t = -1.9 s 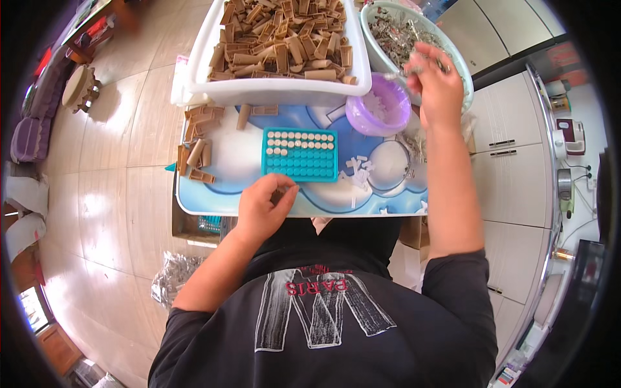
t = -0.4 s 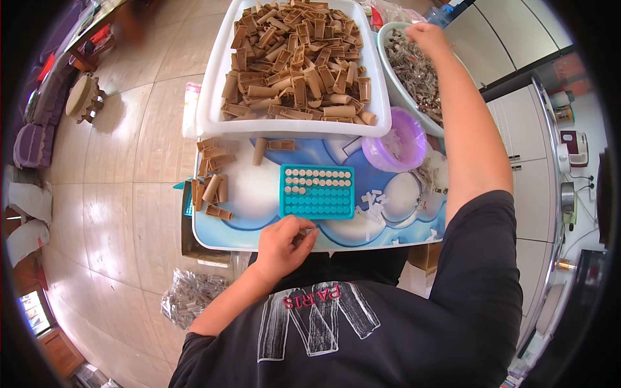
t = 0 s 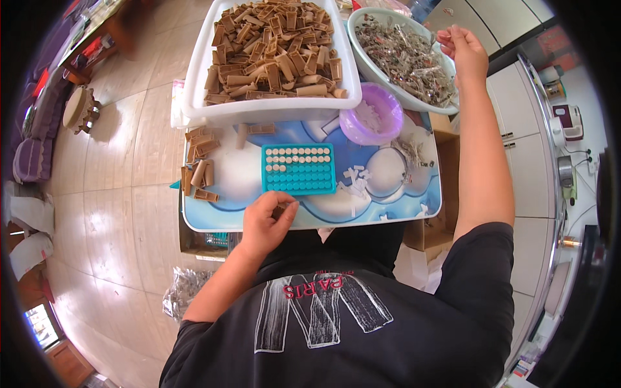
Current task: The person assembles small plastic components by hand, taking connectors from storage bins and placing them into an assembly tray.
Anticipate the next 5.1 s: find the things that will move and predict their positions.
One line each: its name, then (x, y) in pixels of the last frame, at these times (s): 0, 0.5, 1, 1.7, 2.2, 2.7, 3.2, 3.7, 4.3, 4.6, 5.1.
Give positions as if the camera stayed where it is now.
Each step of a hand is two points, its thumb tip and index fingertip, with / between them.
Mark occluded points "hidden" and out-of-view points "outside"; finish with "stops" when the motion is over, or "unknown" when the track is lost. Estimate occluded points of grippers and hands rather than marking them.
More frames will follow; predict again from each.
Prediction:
brown plastic casing half: hidden hidden hidden hidden (306, 234) (292, 223) (313, 230) (315, 231) (313, 234) (313, 235) (308, 227)
LED wire light with circuit board: (441, 41) (337, 234) (326, 226) (326, 230) (323, 228) (315, 258) (309, 259) (306, 260) stops
left hand: (294, 206)/(289, 203) (320, 208)/(332, 208) (318, 221)/(325, 223) (320, 229)/(325, 231) (322, 237)/(325, 223) (288, 207)/(307, 199) (306, 212)/(322, 207) (309, 218)/(324, 211) (312, 221)/(322, 211) (310, 220)/(323, 214) (305, 213)/(316, 211)
right hand: (452, 28)/(446, 29) (344, 221)/(350, 228) (336, 222)/(335, 217) (334, 235)/(333, 228) (332, 233)/(335, 230) (334, 236)/(335, 232) (324, 223)/(326, 218) (327, 224)/(329, 220) (325, 225)/(329, 222) stops

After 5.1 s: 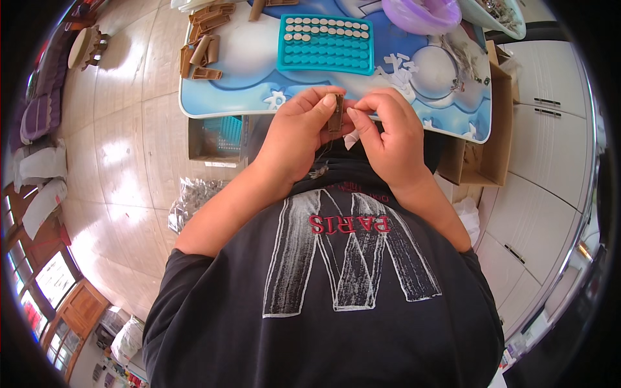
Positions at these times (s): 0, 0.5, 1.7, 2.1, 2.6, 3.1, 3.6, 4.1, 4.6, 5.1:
brown plastic casing half: (335, 113) (328, 101) (330, 100) (331, 105) (325, 113) (297, 89) (293, 85) stops
LED wire light with circuit board: (323, 160) (339, 147) (340, 146) (327, 142) (316, 143) (301, 129) (286, 121) stops
silver button battery: (306, 38) (306, 38) (306, 38) (306, 38) (306, 38) (310, 37) (288, 72) (293, 71) hidden hidden
silver button battery: (297, 37) (297, 37) (297, 37) (297, 37) (297, 37) (297, 37) (297, 37) (299, 43) (285, 72) hidden
left hand: (332, 94)/(347, 95) (324, 86)/(328, 79) (318, 84)/(332, 81) (320, 87)/(335, 83) (321, 95)/(334, 89) (284, 73)/(300, 69) (280, 70)/(294, 64) stops
right hand: (352, 114)/(365, 111) (339, 132)/(356, 115) (339, 131)/(337, 116) (339, 127)/(338, 110) (336, 99)/(335, 92) (316, 43)/(316, 36) (298, 78)/(302, 71) (308, 45)/(310, 40) (298, 75)/(295, 69) (299, 44)/(300, 38)

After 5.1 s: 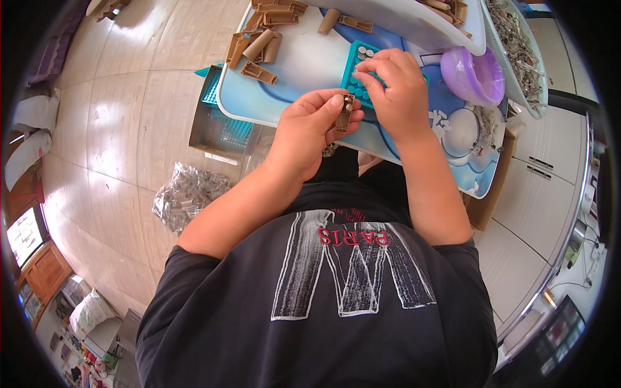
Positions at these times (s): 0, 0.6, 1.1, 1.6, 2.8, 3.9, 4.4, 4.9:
brown plastic casing half: (343, 113) (343, 115) (346, 116) (345, 119) (343, 122) (321, 140) (322, 127) (327, 129)
LED wire light with circuit board: (330, 149) (331, 151) (331, 151) (330, 152) (332, 151) (321, 165) stops
silver button battery: (356, 70) (378, 92) (351, 106) (350, 105) (354, 104) hidden hidden hidden
left hand: (336, 94)/(349, 96) (335, 94)/(349, 96) (336, 95)/(348, 96) (338, 98)/(351, 99) (346, 101)/(352, 97) (320, 111)/(333, 117) (316, 108)/(331, 108) (324, 108)/(336, 109)
right hand: (361, 75)/(366, 70) (380, 95)/(387, 93) (353, 114)/(365, 110) (358, 111)/(363, 105) (361, 111)/(368, 107) (243, 73)/(226, 59) (278, 24)/(271, 13) (301, 22)/(303, 14)

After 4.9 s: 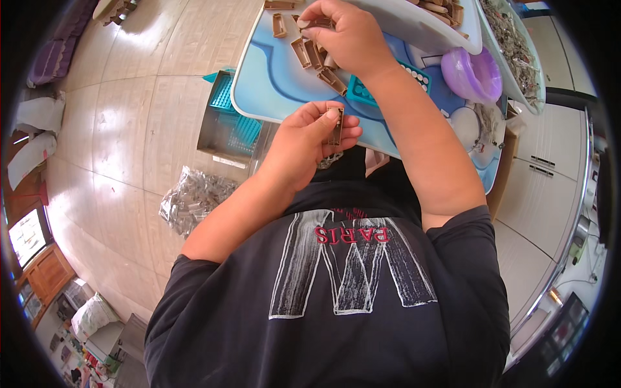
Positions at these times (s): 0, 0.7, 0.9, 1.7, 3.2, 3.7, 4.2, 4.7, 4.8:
brown plastic casing half: (335, 127) (388, 150) (389, 152) (394, 160) (413, 173) (396, 170) (387, 162) stops
LED wire light with circuit board: (330, 160) (379, 182) (379, 182) (378, 190) hidden (368, 198) (365, 195) (373, 195) (372, 196)
brown plastic casing cover: (318, 23) (454, 155) (455, 152) (406, 165) (415, 169) (400, 169) (391, 162) stops
small white plastic tab: hidden hidden hidden hidden hidden (436, 133) (442, 130) (405, 158) (405, 158)
left hand: (332, 108)/(343, 109) (393, 131)/(399, 131) (396, 134)/(401, 134) (399, 128)/(413, 147) (403, 179)/(399, 167) (405, 161)/(407, 159) (395, 145)/(400, 150) (395, 145)/(404, 152) (395, 145)/(405, 153)
right hand: (309, 27)/(311, 19) (449, 146)/(450, 142) (452, 154)/(458, 143) (388, 183)/(426, 138) (423, 175)/(422, 158) (437, 135)/(440, 130) (443, 134)/(445, 132) (411, 163)/(417, 161) (412, 163)/(417, 161)

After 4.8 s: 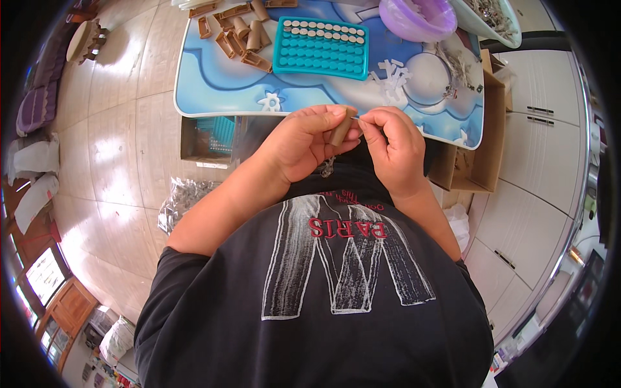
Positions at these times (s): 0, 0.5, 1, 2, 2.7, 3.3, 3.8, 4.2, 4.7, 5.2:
brown plastic casing half: (339, 128) (341, 127) (342, 130) (492, 144) hidden hidden hidden hidden hidden hidden
LED wire light with circuit board: (326, 167) (323, 167) (323, 168) (444, 151) hidden hidden hidden hidden hidden hidden
brown plastic casing cover: (343, 127) (344, 126) (345, 129) (494, 141) hidden hidden hidden hidden hidden hidden
brown plastic casing half: hidden hidden hidden hidden (226, 29) (287, 71) (355, 161) (352, 160) (358, 151) (352, 152)
small white plastic tab: (355, 118) (357, 119) (358, 122) (509, 149) hidden hidden hidden hidden hidden hidden
tangle of LED wire lights: (456, 68) (456, 68) (456, 68) (456, 68) (456, 68) (456, 61) (464, 61) (471, 81) (460, 86) (460, 86)
left hand: (338, 106)/(356, 114) (339, 107)/(357, 114) (347, 111)/(357, 118) (267, 21)/(251, 14) (225, 11)/(225, 12) (268, 56)/(282, 52) (357, 146)/(360, 144) (351, 153)/(368, 144) (357, 146)/(370, 142) (354, 141)/(370, 137)
right hand: (365, 122)/(370, 119) (364, 130)/(369, 121) (363, 128)/(368, 124) (514, 160)/(496, 134) (470, 93)/(482, 92) (494, 61)/(492, 60) (472, 80)/(479, 81) (476, 83)/(482, 79) (467, 85)/(468, 69) (503, 48)/(499, 42)

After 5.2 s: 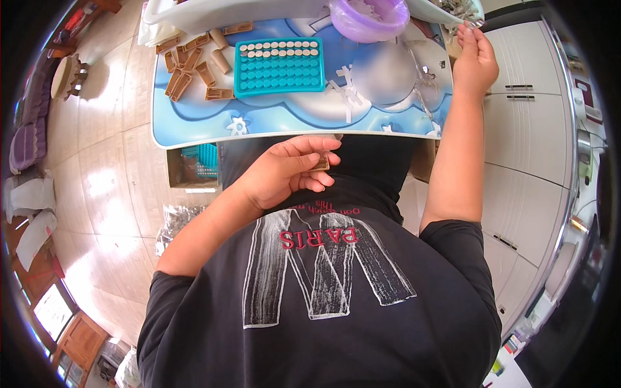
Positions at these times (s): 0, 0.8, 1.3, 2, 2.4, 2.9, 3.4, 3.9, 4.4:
brown plastic casing half: (319, 163) hidden hidden (291, 131) (293, 123) (303, 142) (303, 148) (298, 143) (286, 125)
LED wire light with circuit board: (458, 31) (311, 169) (314, 172) (340, 169) (316, 177) (304, 182) (304, 187) (305, 184) (296, 148)
left hand: (319, 152)/(336, 145) (306, 125)/(315, 133) (313, 138)/(314, 146) (291, 122)/(299, 104) (300, 130)/(299, 108) (290, 124)/(312, 116) (299, 131)/(312, 120) (293, 128)/(306, 120) (277, 115)/(284, 103)
right hand: (461, 29)/(457, 25) (325, 142)/(327, 126) (321, 150)/(329, 132) (330, 134)/(330, 134) (310, 138)/(308, 141) (314, 132)/(319, 128) (314, 136)/(319, 132) (302, 135)/(317, 127) (299, 152)/(312, 138)

